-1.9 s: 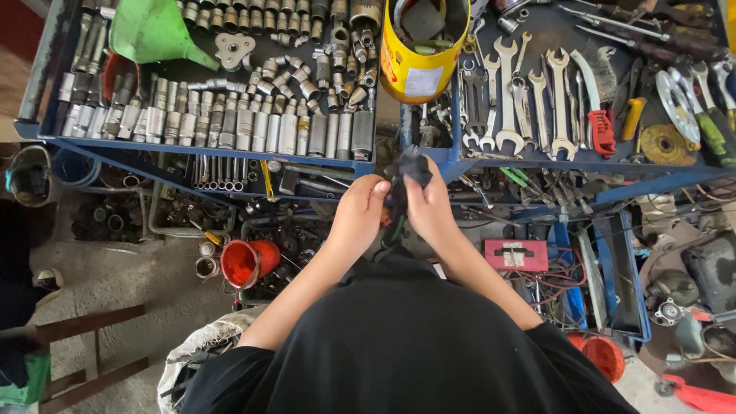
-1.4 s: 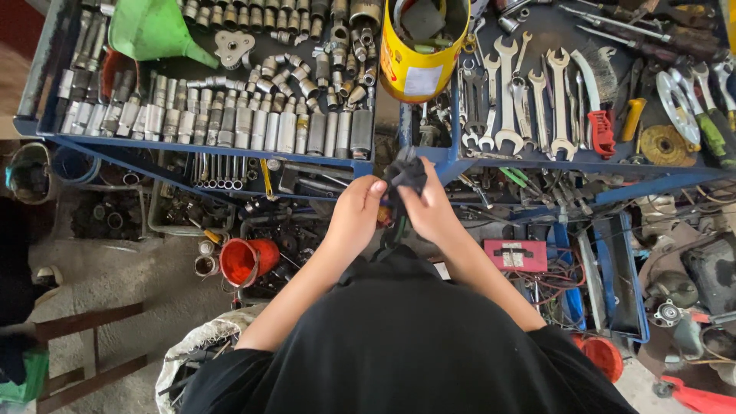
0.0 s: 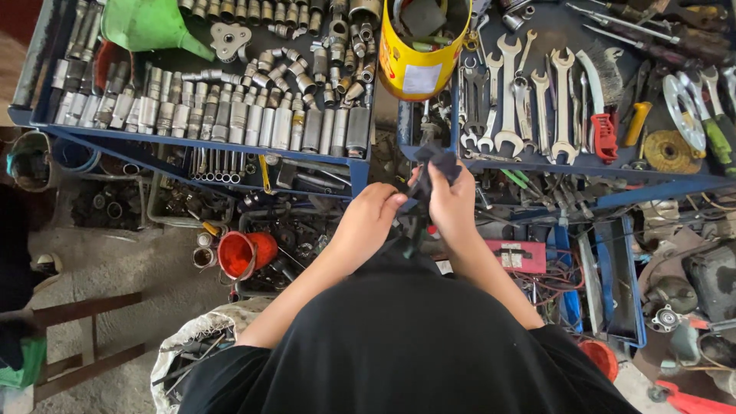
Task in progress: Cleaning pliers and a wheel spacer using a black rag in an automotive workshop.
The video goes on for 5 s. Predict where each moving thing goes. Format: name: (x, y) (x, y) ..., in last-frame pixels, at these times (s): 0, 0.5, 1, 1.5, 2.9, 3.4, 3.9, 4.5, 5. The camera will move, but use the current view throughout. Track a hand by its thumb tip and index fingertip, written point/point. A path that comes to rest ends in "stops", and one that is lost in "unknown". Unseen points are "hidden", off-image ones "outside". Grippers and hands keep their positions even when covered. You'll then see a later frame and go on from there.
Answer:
black rag: (431, 175) (506, 149) (470, 174) (511, 134) (564, 87) (550, 93) (554, 83) (553, 79) (560, 86)
green-and-black-handled pliers: (411, 213) (426, 198) (441, 202) (475, 165) (530, 102) (528, 110) (539, 96) (523, 97) (531, 97)
left hand: (401, 197)/(396, 197) (410, 199)/(403, 200) (433, 191)/(424, 189) (471, 159)/(458, 157) (522, 96)/(507, 99) (513, 91)/(505, 110) (514, 87)/(505, 101) (514, 85)/(506, 95) (518, 82)/(508, 90)
right hand: (429, 164)/(420, 161) (518, 132)/(494, 144) (462, 164)/(448, 168) (507, 126)/(488, 134) (563, 68)/(533, 80) (557, 85)/(529, 85) (570, 82)/(527, 78) (535, 94)/(524, 81) (540, 103)/(538, 93)

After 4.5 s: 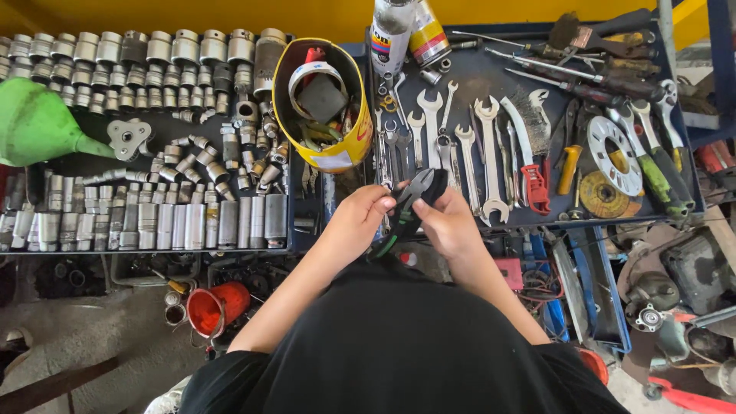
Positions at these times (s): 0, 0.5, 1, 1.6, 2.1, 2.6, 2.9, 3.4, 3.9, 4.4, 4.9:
black rag: (432, 186) (447, 184) (437, 196) (425, 216) (459, 209) (574, 178) (597, 131) (580, 94) (490, 124) (505, 83) (512, 127)
green-and-black-handled pliers: (405, 207) (415, 204) (410, 207) (406, 184) (443, 189) (531, 182) (548, 140) (510, 99) (480, 94) (462, 105) (483, 96)
left hand: (391, 200)/(388, 205) (393, 199)/(388, 203) (397, 199)/(392, 202) (395, 176)/(401, 190) (439, 166)/(448, 186) (462, 157)/(472, 170) (449, 148)/(461, 166) (432, 146)/(445, 164) (421, 139)/(437, 156) (412, 142)/(429, 158) (410, 151)/(420, 162)
right hand: (415, 204)/(406, 186) (429, 203)/(428, 191) (432, 203)/(420, 193) (438, 205)/(426, 190) (447, 208)/(450, 197) (563, 180)/(561, 177) (596, 130)/(607, 127) (564, 91)/(558, 95) (511, 95)/(497, 103) (491, 84)/(487, 91) (517, 128)/(525, 106)

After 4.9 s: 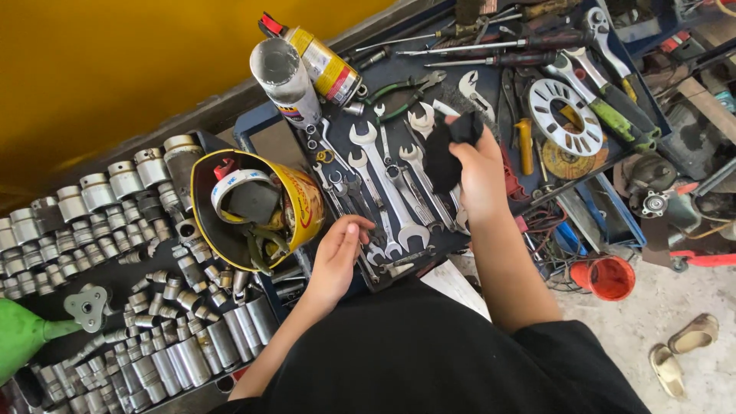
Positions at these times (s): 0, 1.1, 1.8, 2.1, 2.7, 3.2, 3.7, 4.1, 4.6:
black rag: (449, 147) (398, 268) (391, 297) (401, 291) (462, 271) (534, 244) (598, 176) (585, 173) (478, 277)
silver slotted wheel spacer: (565, 116) (565, 116) (565, 116) (565, 116) (565, 116) (565, 116) (565, 116) (597, 131) (432, 200)
left hand: (356, 226)/(372, 228) (390, 270)/(387, 237) (378, 296)/(380, 284) (386, 291)/(389, 278) (453, 265)/(451, 258) (491, 258)/(494, 224) (489, 239)/(493, 234) (482, 234)/(486, 234) (404, 226)/(417, 213)
right hand: (454, 148)/(452, 121) (392, 290)/(391, 249) (386, 318)/(393, 288) (397, 311)/(401, 286) (463, 280)/(465, 257) (541, 239)/(558, 212) (625, 170)/(602, 155) (619, 164)/(605, 150) (487, 246)/(479, 221)

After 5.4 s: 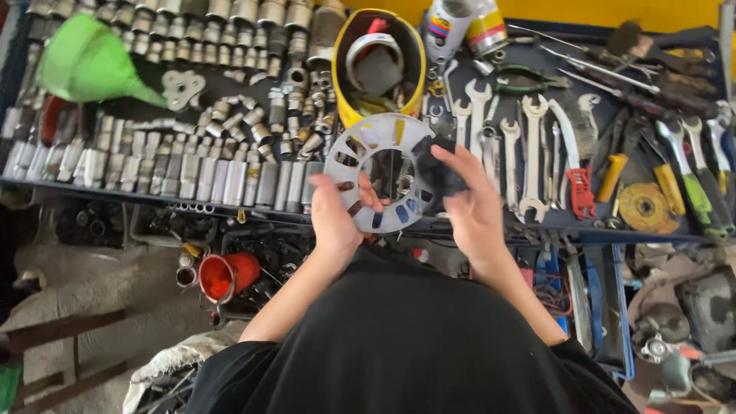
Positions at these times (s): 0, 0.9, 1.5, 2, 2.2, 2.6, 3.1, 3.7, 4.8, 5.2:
black rag: (437, 170) (385, 212) (379, 246) (375, 250) (403, 240) (315, 290) (318, 287) (339, 262) (360, 251) (353, 249)
silver slotted wheel spacer: (385, 173) (341, 213) (316, 239) (301, 258) (282, 263) (294, 276) (295, 280) (292, 281) (297, 248) (307, 246)
left hand: (311, 172)/(364, 185) (243, 234)/(318, 229) (203, 255)/(282, 257) (187, 279)/(265, 280) (164, 291)/(245, 291) (190, 292)/(263, 295) (190, 291)/(260, 300) (182, 295)/(257, 301) (194, 269)/(263, 265) (210, 271)/(278, 269)
right hand: (445, 190)/(444, 158) (391, 192)/(395, 181) (378, 219)/(373, 214) (384, 223)/(376, 216) (417, 225)/(401, 228) (317, 270)/(328, 252) (321, 270)/(329, 266) (354, 242)/(356, 243) (378, 270)/(376, 250) (337, 274)/(349, 246)

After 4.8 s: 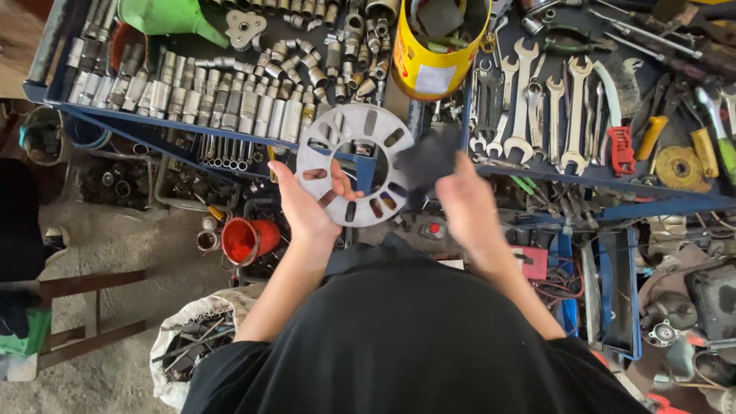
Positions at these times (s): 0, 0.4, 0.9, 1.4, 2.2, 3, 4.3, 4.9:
black rag: (429, 161) (425, 156) (426, 141) (423, 152) (449, 158) (470, 145) (437, 185) (437, 184)
silver slotted wheel spacer: (358, 164) (369, 162) (370, 157) (373, 161) (381, 163) (358, 155) (392, 168) (387, 166)
left hand: (267, 163)/(333, 168) (283, 165)/(348, 171) (283, 168)/(348, 167) (284, 167)/(352, 170) (289, 173)/(360, 172) (273, 179)/(338, 174) (315, 168)/(369, 176) (306, 161)/(363, 175)
right hand: (447, 180)/(445, 161) (407, 179)/(418, 155) (406, 165)/(419, 148) (409, 173)/(420, 158) (430, 170)/(435, 170) (485, 153)/(487, 135) (442, 208)/(411, 197) (450, 208)/(428, 188)

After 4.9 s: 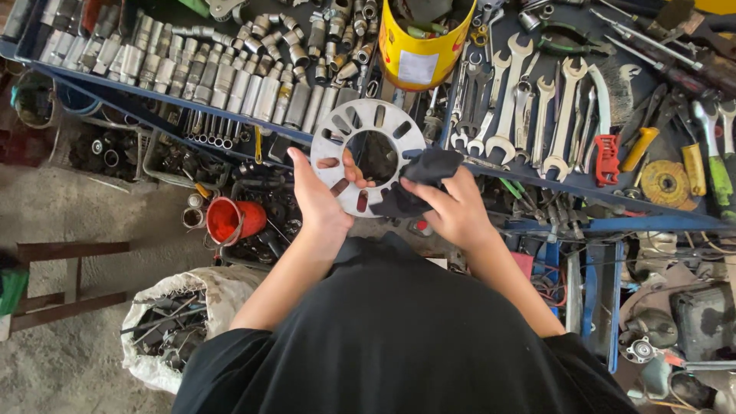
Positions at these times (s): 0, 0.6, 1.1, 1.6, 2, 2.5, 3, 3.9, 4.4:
black rag: (419, 181) (426, 186) (456, 142) (347, 145) (344, 139) (338, 135) (329, 121) (327, 128) (333, 128)
silver slotted wheel spacer: (369, 158) (370, 159) (380, 174) (353, 195) (354, 184) stops
left hand: (287, 146)/(344, 165) (286, 150)/(334, 162) (303, 162)/(361, 177) (321, 165)/(351, 174) (310, 149)/(342, 164) (307, 141)/(335, 151) (313, 148)/(341, 170) (311, 147)/(342, 160) (308, 143)/(342, 150)
right hand: (431, 206)/(408, 183) (422, 206)/(415, 190) (444, 155)/(454, 139) (353, 180)/(335, 149) (351, 179)/(330, 148) (359, 175)/(337, 152) (336, 165)/(313, 134) (335, 170)/(308, 139) (337, 172)/(314, 145)

